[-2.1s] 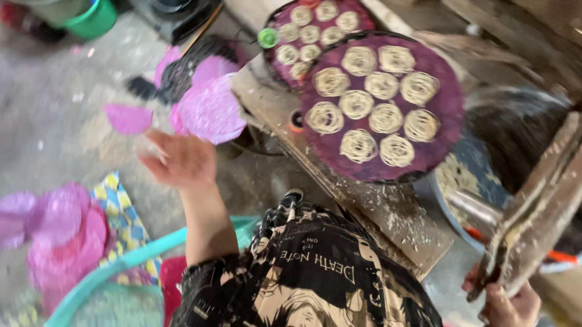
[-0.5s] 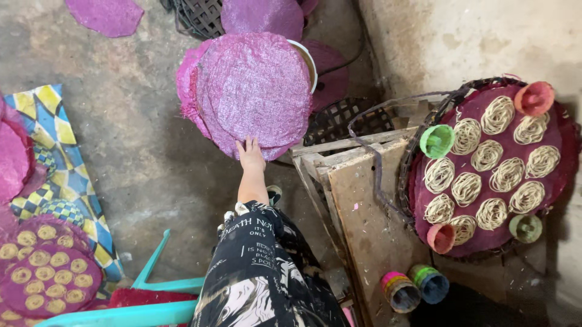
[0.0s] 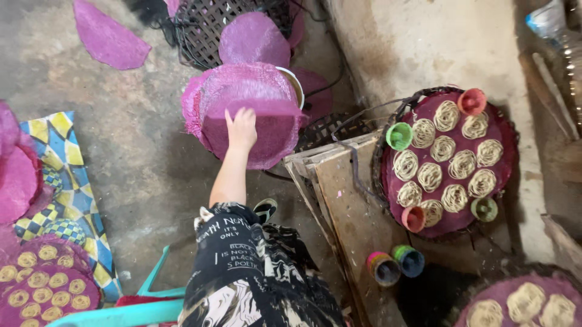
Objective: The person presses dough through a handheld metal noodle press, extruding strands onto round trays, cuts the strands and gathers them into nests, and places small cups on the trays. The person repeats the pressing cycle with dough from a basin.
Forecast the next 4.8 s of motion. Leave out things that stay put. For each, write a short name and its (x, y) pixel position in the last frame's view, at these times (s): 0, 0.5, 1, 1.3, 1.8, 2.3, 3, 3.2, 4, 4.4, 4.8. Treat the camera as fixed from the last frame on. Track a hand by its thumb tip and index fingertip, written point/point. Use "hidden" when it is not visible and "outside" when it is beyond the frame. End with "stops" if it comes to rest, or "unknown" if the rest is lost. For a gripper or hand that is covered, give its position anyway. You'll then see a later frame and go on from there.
round pink mesh sheet: (250, 123) (331, 80) outside outside outside outside outside stops
left hand: (252, 118)/(257, 105) (346, 88)/(359, 80) outside outside outside outside outside outside outside outside outside

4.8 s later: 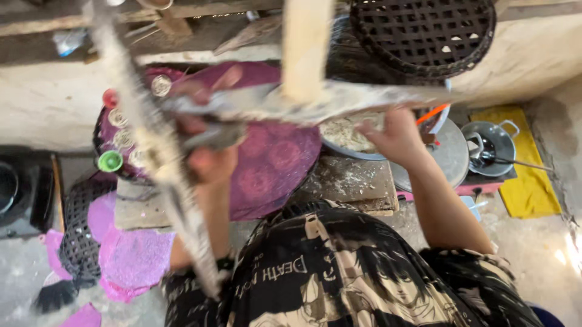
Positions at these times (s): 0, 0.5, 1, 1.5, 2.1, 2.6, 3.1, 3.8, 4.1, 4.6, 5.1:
noodle press metal barrel with handles: (162, 150) (109, 174) (116, 171) (130, 164) (329, 126) (336, 111) (351, 101) (315, 80) (344, 92) (322, 81) (310, 82)
wooden noodle press plunger with handles: (305, 98) (252, 133) (248, 136) (262, 131) (315, 84) (314, 72) (324, 72) (349, 116) (367, 139) (353, 130) (343, 127)
long wooden spatula: (395, 140) (389, 144) (369, 151) (388, 132) (422, 102) (411, 105) (445, 80) (435, 57) (380, 104) (392, 122) (396, 125)
left hand: (204, 162)/(208, 118) (151, 194)/(154, 145) (150, 196)/(155, 151) (177, 193)/(166, 137) (336, 131)/(334, 96) (335, 109)/(333, 89) (353, 111)/(346, 86) (331, 84)/(325, 64) (352, 97)/(344, 78) (337, 90)/(325, 70) (313, 73)/(312, 65)
right hand: (362, 130)/(369, 119) (409, 145)/(411, 145) (368, 155)/(369, 152) (413, 137)/(411, 129) (469, 113)/(452, 84) (428, 106)/(400, 92) (488, 82)/(483, 60) (460, 86)/(469, 70) (397, 124)/(397, 110) (414, 125)/(422, 112) (413, 134)/(420, 119)

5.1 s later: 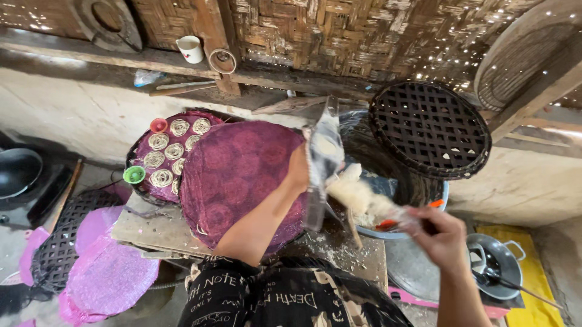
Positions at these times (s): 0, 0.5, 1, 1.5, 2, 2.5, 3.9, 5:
noodle press metal barrel with handles: (323, 156) (255, 145) (279, 198) (290, 204) (300, 214) (316, 205) (320, 229) (269, 209)
wooden noodle press plunger with handles: (344, 202) (338, 201) (359, 180) (306, 188) (334, 193) (341, 189) (343, 223) (289, 190)
left hand: (327, 150)/(328, 144) (277, 173)/(284, 152) (294, 206)/(295, 179) (299, 215)/(293, 188) (253, 182)/(275, 120) (234, 116)/(269, 97) (236, 142)/(272, 122) (165, 137)/(197, 117)
right hand: (405, 223)/(413, 211) (365, 216)/(327, 210) (359, 213)/(375, 146) (310, 238)/(314, 185) (389, 251)/(343, 231) (385, 221)/(351, 220) (393, 270)/(371, 254) (345, 223)/(332, 227)

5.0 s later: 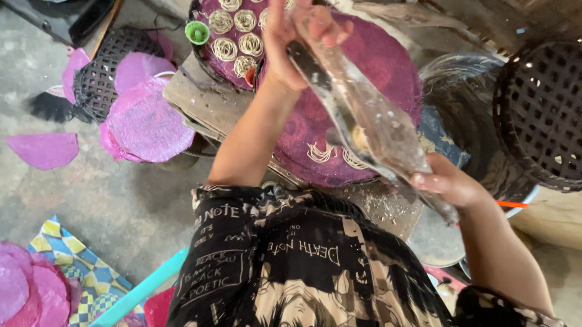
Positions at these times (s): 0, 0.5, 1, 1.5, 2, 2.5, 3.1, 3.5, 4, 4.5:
noodle press metal barrel with handles: (350, 136) (343, 141) (361, 171) (330, 126) (327, 111) (320, 121) (336, 136) (340, 118) (342, 127) (322, 131)
wooden noodle press plunger with handles: (382, 125) (368, 133) (384, 165) (353, 115) (351, 97) (344, 107) (360, 125) (362, 106) (365, 117) (344, 123)
left hand: outside outside (287, 34)/(339, 12) outside outside outside outside outside outside outside
right hand: (420, 183)/(392, 176) (399, 189)/(388, 175) (417, 213)/(396, 199) (389, 151)/(368, 172) (394, 146)/(386, 158) (382, 153)/(378, 155) (412, 176)/(392, 186) (398, 146)/(387, 166) (401, 159)/(390, 171) (378, 162)/(370, 169)

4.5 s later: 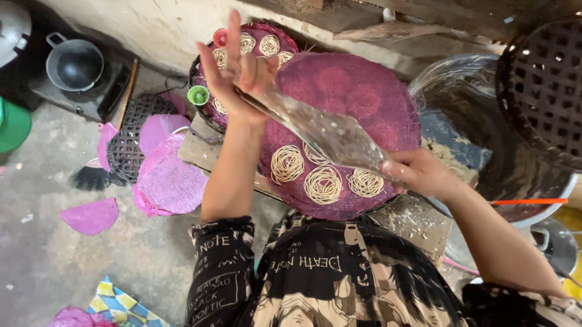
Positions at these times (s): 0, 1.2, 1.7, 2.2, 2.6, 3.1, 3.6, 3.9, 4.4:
noodle press metal barrel with handles: (323, 150) (427, 115) (411, 140) (328, 111) (287, 131) (251, 138) (249, 135) (344, 122) (421, 148)
wooden noodle press plunger with handles: (341, 138) (464, 105) (538, 214) (442, 133) (407, 149) (371, 147) (359, 158) (374, 165) (433, 101)
long wooden spatula: hidden (481, 202) (481, 202) (481, 202) (455, 184) (425, 183) (438, 162) (568, 161) hidden
left hand: (197, 48)/(238, 13) (410, 100)/(414, 93) (390, 142)/(393, 132) (387, 143)/(404, 111) (328, 163)/(340, 127) (288, 166)/(292, 129) (288, 165)/(295, 131) (365, 140)/(369, 123) (415, 153)/(422, 134)
right hand: (385, 165)/(380, 172) (477, 78)/(493, 57) (563, 167)/(571, 155) (477, 181)/(494, 167) (441, 198)/(444, 199) (395, 190)/(402, 191) (416, 173)/(417, 172) (517, 193)/(505, 181) outside

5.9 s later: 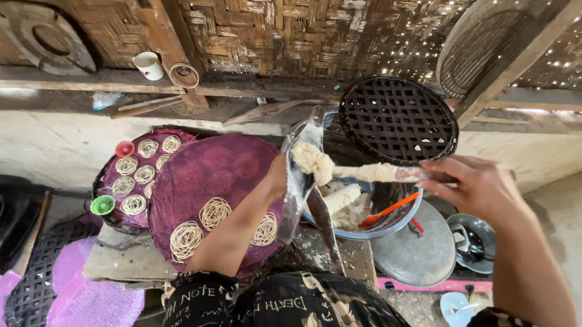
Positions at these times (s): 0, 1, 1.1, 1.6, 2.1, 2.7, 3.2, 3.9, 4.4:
noodle press metal barrel with handles: (300, 168) (329, 173) (338, 178) (325, 167) (332, 170) (307, 161) (277, 162) (271, 198) (284, 191)
wooden noodle press plunger with handles: (323, 209) (350, 203) (355, 222) (345, 210) (344, 205) (326, 206) (354, 216) (314, 187) (324, 181)
long wooden spatula: (400, 174) (390, 171) (368, 185) (373, 185) (373, 186) (383, 193) hidden hidden hidden
left hand: (310, 162)/(313, 152) (336, 176)/(326, 154) (338, 183)/(326, 159) (327, 172)/(320, 162) (328, 171)/(321, 161) (316, 174)/(316, 155) (311, 177)/(312, 145) (280, 199)/(276, 167) (296, 200)/(284, 163)
right hand: (425, 186)/(430, 169) (403, 190)/(405, 180) (386, 202)/(387, 192) (389, 198)/(398, 194) (387, 198)/(395, 192) (403, 207)/(403, 198) (376, 201)/(349, 207) (318, 223)/(324, 170) (329, 231)/(328, 168)

